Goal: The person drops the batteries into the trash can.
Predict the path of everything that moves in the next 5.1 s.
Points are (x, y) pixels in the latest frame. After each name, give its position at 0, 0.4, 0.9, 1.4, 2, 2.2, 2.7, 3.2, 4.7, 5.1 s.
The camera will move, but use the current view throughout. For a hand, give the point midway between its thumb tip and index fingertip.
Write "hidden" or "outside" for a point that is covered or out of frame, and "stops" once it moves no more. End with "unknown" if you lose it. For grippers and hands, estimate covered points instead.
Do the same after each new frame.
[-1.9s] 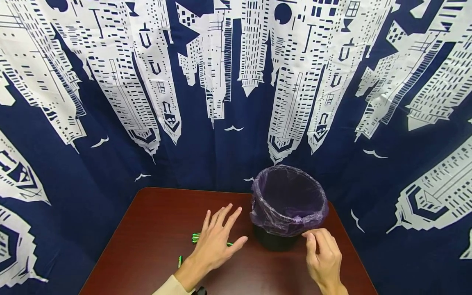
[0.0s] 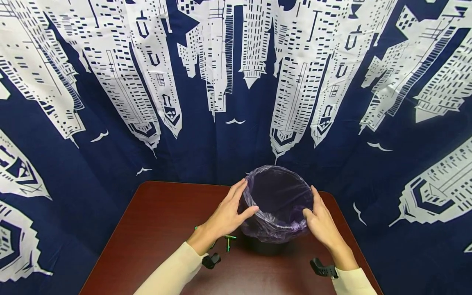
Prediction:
left hand: (257, 194) (254, 198) (254, 198) (250, 199) (225, 210) (219, 217) (199, 241) (191, 256) (191, 259) (190, 252)
right hand: (314, 197) (312, 200) (302, 194) (301, 197) stops

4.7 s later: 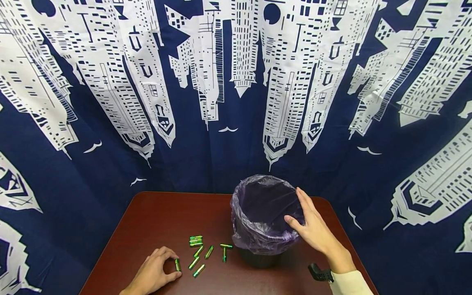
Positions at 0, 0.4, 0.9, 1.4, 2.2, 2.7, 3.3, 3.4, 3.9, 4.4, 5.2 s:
green AA battery: (178, 265) (176, 258) (181, 241) (205, 214) (243, 182) (261, 174) (270, 171) (269, 173) hidden hidden hidden
left hand: (186, 268) (184, 261) (190, 242) (212, 216) (250, 185) (267, 177) (276, 173) (276, 173) (272, 178) (257, 183) (225, 209)

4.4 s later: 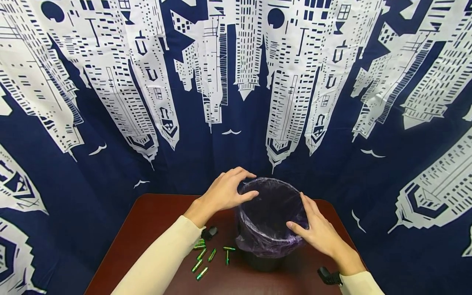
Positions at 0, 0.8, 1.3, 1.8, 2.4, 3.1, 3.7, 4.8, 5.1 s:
green AA battery: (202, 273) (202, 273) (202, 273) (202, 273) (202, 273) (204, 272) (205, 269) (212, 228) (217, 215)
left hand: (261, 185) (228, 211) (220, 234) (215, 257) (212, 271) (213, 275) (213, 270) (219, 228) (223, 214)

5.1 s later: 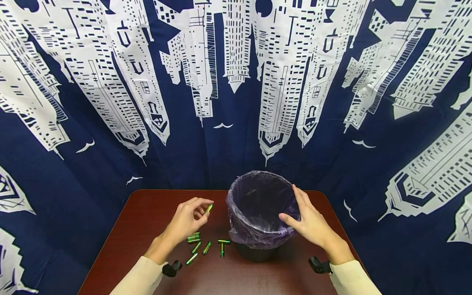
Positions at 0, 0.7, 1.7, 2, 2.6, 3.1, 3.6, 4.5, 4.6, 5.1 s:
green AA battery: (209, 210) (225, 180) (256, 166) (260, 167) hidden hidden hidden hidden hidden hidden
left hand: (216, 209) (232, 180) (263, 167) (267, 168) (255, 173) (246, 180) (235, 188) (224, 216) (224, 219) (226, 233)

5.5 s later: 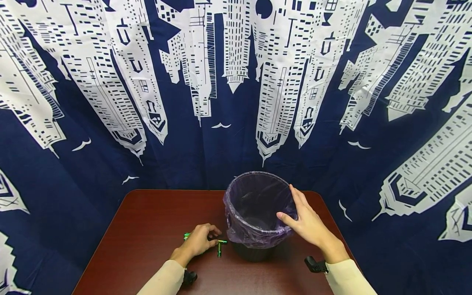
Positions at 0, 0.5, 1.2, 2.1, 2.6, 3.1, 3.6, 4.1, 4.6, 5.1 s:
green AA battery: (221, 241) (221, 240) (220, 238) (214, 223) (211, 210) (211, 202) (213, 192) (221, 183) (234, 175) (247, 170)
left hand: (224, 239) (223, 240) (222, 238) (216, 225) (212, 213) (212, 203) (216, 193) (223, 184) (235, 176) (247, 171)

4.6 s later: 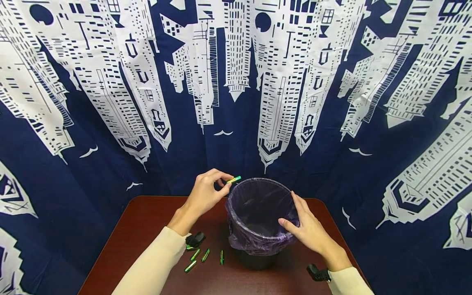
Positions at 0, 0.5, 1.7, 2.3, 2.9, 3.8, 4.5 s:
green AA battery: (235, 179) (247, 175) hidden hidden hidden hidden hidden
left hand: (236, 182) (248, 176) (254, 182) (242, 191) (228, 200) (220, 232) (223, 248)

